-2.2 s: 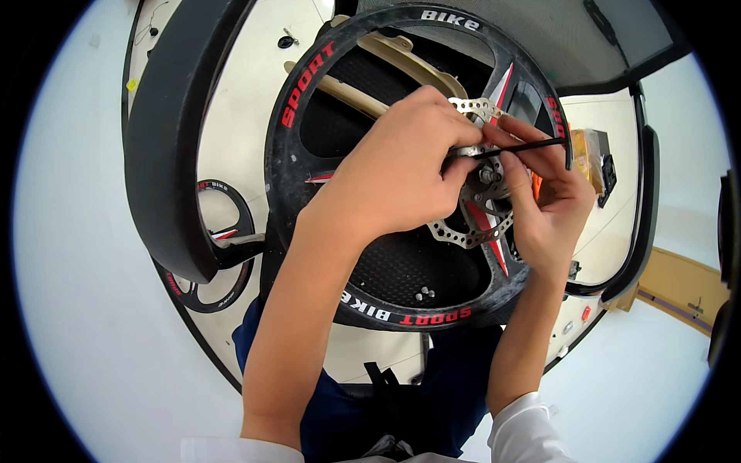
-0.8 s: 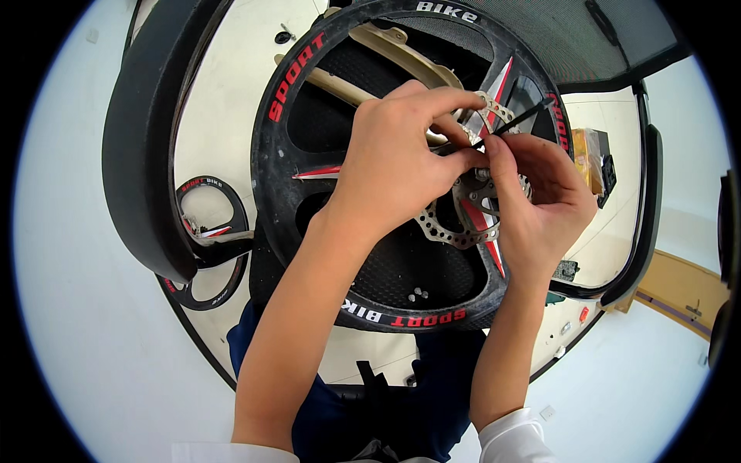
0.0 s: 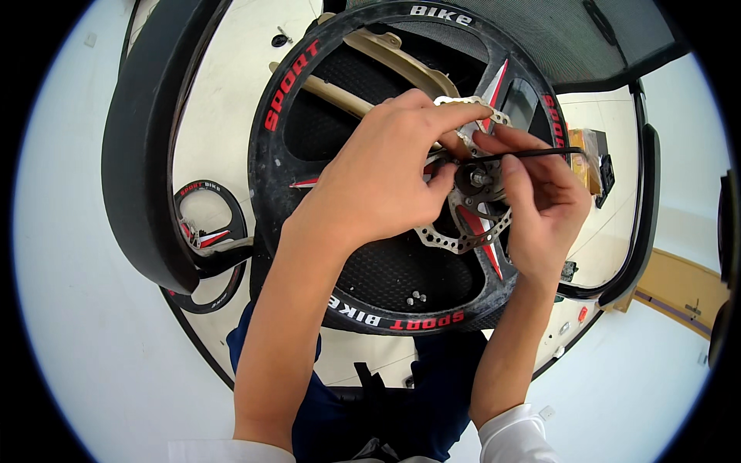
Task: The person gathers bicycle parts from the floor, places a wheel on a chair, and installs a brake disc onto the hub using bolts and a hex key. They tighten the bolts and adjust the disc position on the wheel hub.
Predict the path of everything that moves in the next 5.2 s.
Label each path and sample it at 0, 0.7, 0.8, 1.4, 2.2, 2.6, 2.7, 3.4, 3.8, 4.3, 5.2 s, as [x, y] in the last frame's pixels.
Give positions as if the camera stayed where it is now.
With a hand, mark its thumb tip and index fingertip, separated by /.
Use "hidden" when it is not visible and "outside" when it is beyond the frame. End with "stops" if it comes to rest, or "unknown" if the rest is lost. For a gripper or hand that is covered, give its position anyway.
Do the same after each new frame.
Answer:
black L-shaped hex key: [527, 154] [556, 156] [555, 157] [565, 152] [508, 167] [514, 164] [512, 171] [490, 198] [500, 189] [529, 192] [507, 173]
left hand: [454, 166]/[485, 118] [448, 166]/[453, 153] [447, 168]/[454, 153] [395, 304]/[399, 296] [442, 196]/[452, 168] [445, 191]/[456, 171] [446, 191]/[457, 171] [441, 191]/[454, 174] [443, 190]/[456, 172] [446, 198]/[461, 184] [450, 187]/[464, 173]
right hand: [513, 158]/[506, 130] [545, 158]/[537, 136] [546, 157]/[538, 136] [554, 155]/[546, 134] [486, 182]/[480, 170] [490, 180]/[485, 165] [490, 185]/[484, 169] [506, 224]/[494, 166] [533, 188]/[506, 161] [573, 169]/[537, 184] [486, 184]/[495, 167]

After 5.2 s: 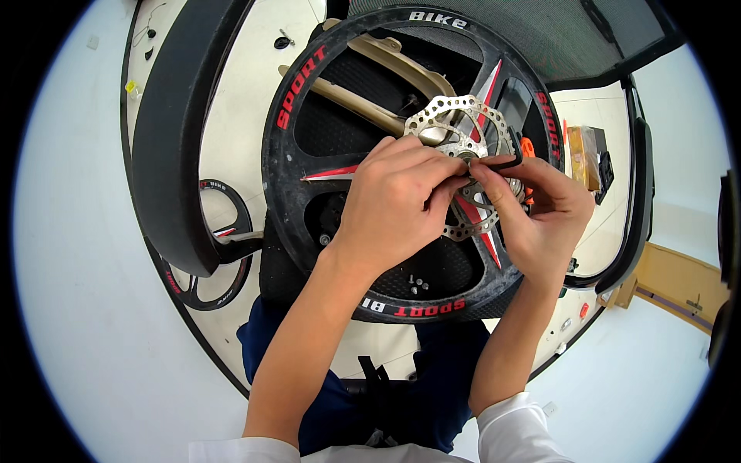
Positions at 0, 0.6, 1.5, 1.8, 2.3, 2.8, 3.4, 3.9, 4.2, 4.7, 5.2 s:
black L-shaped hex key: [500, 166] [491, 168] [484, 171] [482, 172] hidden hidden [494, 181] [517, 171] [498, 175] [507, 165] [512, 163]
left hand: [448, 179]/[461, 167] [458, 181]/[459, 170] [455, 186]/[459, 176] [456, 182]/[464, 168] [453, 187]/[452, 178] [445, 191]/[449, 181] [457, 190]/[471, 175] [464, 184]/[468, 167] [456, 185]/[467, 171] [462, 188]/[461, 171] [455, 185]/[455, 170]
right hand: [481, 176]/[488, 161] [513, 166]/[519, 131] [542, 173]/[528, 192] [536, 171]/[511, 152] [560, 171]/[505, 175] [534, 152]/[510, 185] [508, 166]/[496, 159] [491, 173]/[512, 133] [491, 173]/[520, 112] [495, 174]/[497, 148] [499, 175]/[497, 155]

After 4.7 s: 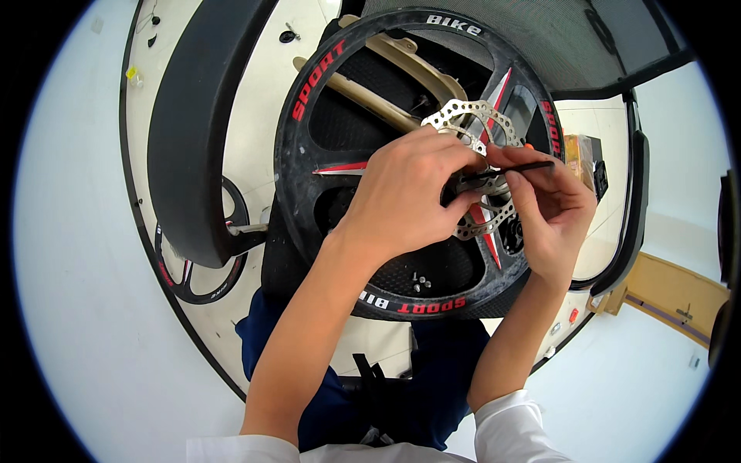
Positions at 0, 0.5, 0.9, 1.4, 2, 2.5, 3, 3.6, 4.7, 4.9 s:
black L-shaped hex key: [516, 168] [520, 167] [548, 167] [528, 171] [505, 189] [515, 188] [522, 188] [522, 187] [516, 182] [515, 196]
left hand: [470, 188]/[471, 171] [463, 185]/[465, 170] [460, 184]/[458, 171] [458, 187]/[460, 168] [460, 190]/[459, 171] [460, 190]/[450, 174] [452, 188]/[450, 176] [431, 212]/[421, 215] [469, 197]/[476, 185] [472, 197]/[481, 188]
right hand: [505, 176]/[508, 152] [507, 177]/[506, 158] [539, 172]/[538, 149] [516, 186]/[513, 174] [507, 203]/[499, 192] [512, 196]/[519, 168] [512, 195]/[517, 164] [513, 194]/[516, 163] [504, 192]/[504, 148] [540, 189]/[536, 160]

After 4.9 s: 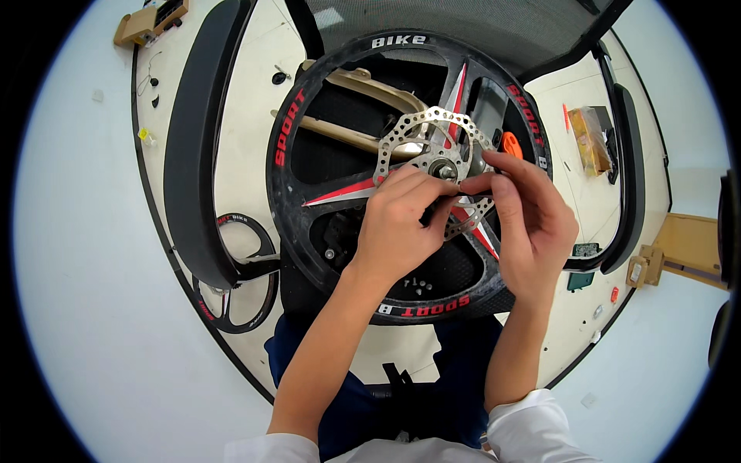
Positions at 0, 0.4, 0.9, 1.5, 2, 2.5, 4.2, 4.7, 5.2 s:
black L-shaped hex key: [472, 192] [472, 189] [472, 185] [479, 180] [481, 180] [489, 179] [507, 175] [522, 170] [552, 167]
left hand: [447, 200]/[451, 191] [445, 205]/[446, 198] [448, 197]/[451, 188] [450, 199]/[458, 185] [447, 197]/[448, 181] [456, 197]/[455, 179] [401, 289]/[398, 277] [435, 297]/[430, 272] [372, 181]/[373, 183]
right hand: [496, 180]/[488, 152] [466, 204]/[468, 195] [477, 208]/[471, 177] [477, 187]/[471, 171] [469, 192]/[470, 175] [469, 186]/[470, 172] [508, 179]/[500, 160] [520, 179]/[513, 162] [495, 178]/[493, 182]

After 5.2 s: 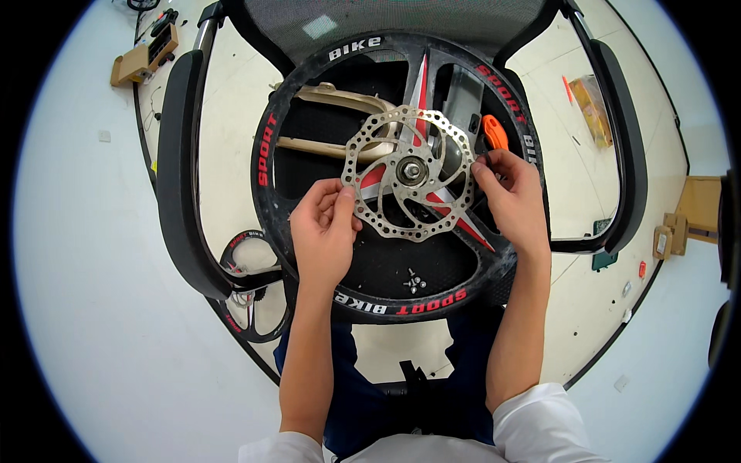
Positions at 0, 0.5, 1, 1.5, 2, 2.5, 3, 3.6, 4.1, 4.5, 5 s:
black L-shaped hex key: [532, 144] [562, 136] [556, 150] hidden hidden hidden hidden hidden hidden hidden hidden
silver perforated brake disc: [409, 172] [476, 111] [479, 120] stops
left hand: [349, 188]/[353, 189] [386, 147]/[368, 91] [358, 174]/[358, 164] [422, 190]/[412, 166] [401, 181]/[403, 168] [390, 196]/[382, 182] [396, 228]/[372, 233] [416, 208]/[407, 183] [390, 226]/[362, 242] [394, 210]/[385, 205] [405, 218]/[396, 208]
right hand: [477, 165]/[478, 169] [551, 140]/[543, 139] [540, 148]/[538, 148] [524, 150]/[522, 162] [522, 145]/[522, 157] stops

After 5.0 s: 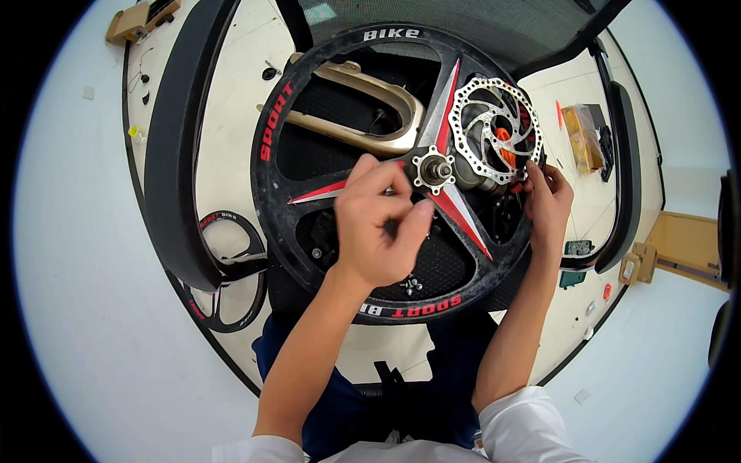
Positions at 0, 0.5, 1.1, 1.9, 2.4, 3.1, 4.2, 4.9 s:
black L-shaped hex key: hidden hidden hidden hidden hidden [494, 167] [495, 202] [473, 173]
silver axle nut: [441, 170] [443, 169] [442, 171] [443, 171] [448, 172] [451, 169] hidden [440, 279]
left hand: [424, 217]/[414, 206] [426, 210]/[419, 189] [408, 232]/[403, 204] [433, 213]/[421, 165] [429, 227]/[406, 225] [427, 196]/[425, 178] [417, 192]/[420, 163] [417, 184]/[426, 155]
right hand: [529, 163]/[527, 170] [529, 162]/[528, 169] [528, 162]/[528, 170] [526, 162]/[527, 171] [529, 164]/[528, 171] [451, 181]/[467, 158] [468, 214]/[470, 186] [439, 179]/[443, 164]

